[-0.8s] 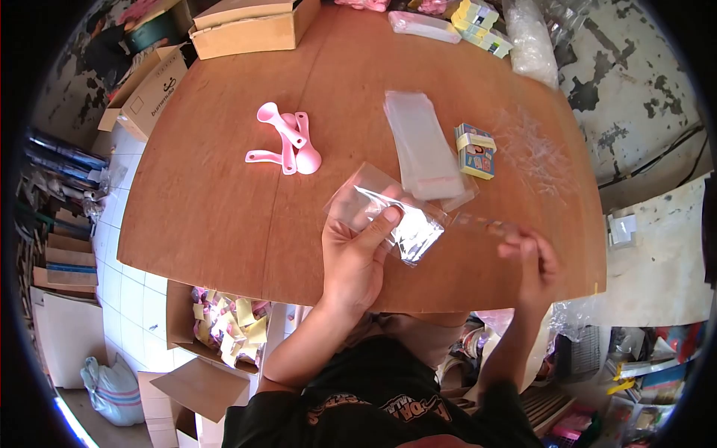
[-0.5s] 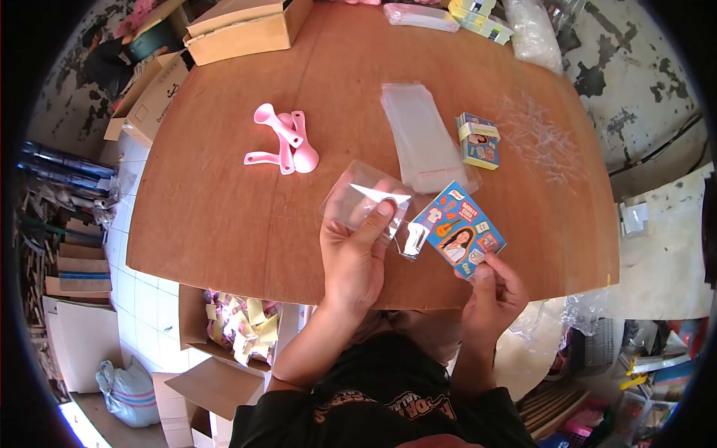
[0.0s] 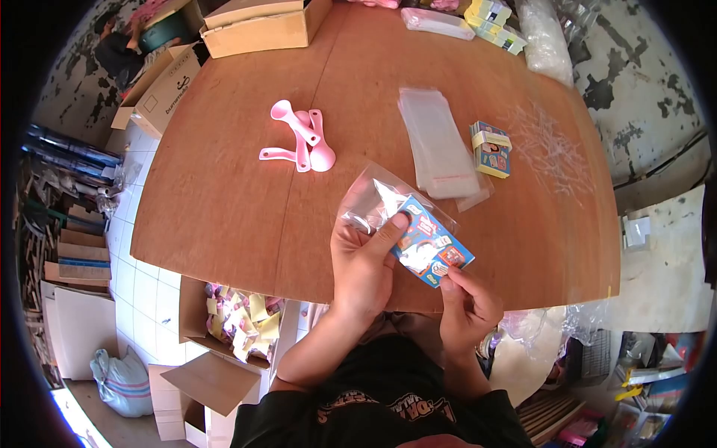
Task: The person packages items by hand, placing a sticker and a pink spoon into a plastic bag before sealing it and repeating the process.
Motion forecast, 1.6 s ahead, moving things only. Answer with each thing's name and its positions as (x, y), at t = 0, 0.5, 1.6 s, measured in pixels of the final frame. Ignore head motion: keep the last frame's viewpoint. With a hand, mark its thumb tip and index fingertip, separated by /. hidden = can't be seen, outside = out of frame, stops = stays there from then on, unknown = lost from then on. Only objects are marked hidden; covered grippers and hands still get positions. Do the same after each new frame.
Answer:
clear plastic bag: (392, 215) (399, 230) (373, 236)
blue illustrated sticker card: (428, 242) (394, 228) (382, 245)
left hand: (399, 219)/(372, 179) (421, 246)/(405, 219) (385, 238)/(388, 204)
right hand: (444, 279)/(449, 272) (433, 267)/(445, 246) (421, 274)/(419, 263)

